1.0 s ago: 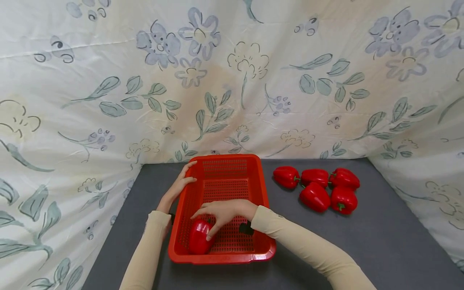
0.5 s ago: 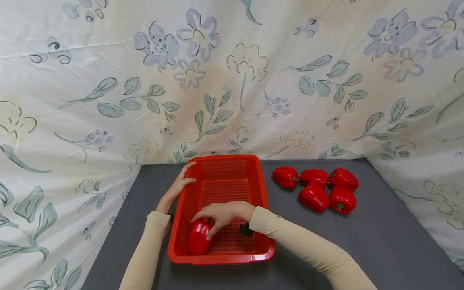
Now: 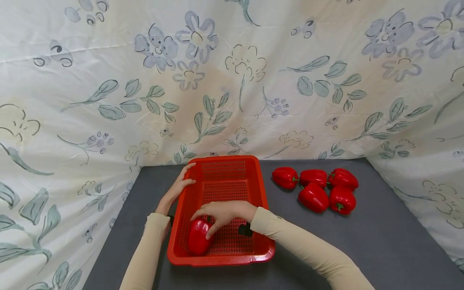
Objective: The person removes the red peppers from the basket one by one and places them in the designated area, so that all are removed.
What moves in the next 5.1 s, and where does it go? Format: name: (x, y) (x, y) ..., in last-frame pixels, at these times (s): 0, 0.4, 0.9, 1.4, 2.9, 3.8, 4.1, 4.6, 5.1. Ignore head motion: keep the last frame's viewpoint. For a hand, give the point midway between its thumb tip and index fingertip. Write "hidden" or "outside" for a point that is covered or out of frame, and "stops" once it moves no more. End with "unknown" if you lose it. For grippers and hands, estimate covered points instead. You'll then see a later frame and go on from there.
red bell pepper: (199, 237) (200, 232) (203, 222) (208, 213) (247, 182) (275, 178) (280, 180) (285, 187) (282, 196)
right hand: (200, 231) (202, 226) (204, 217) (211, 209) (254, 179) (283, 177) (290, 178) (293, 186) (290, 195)

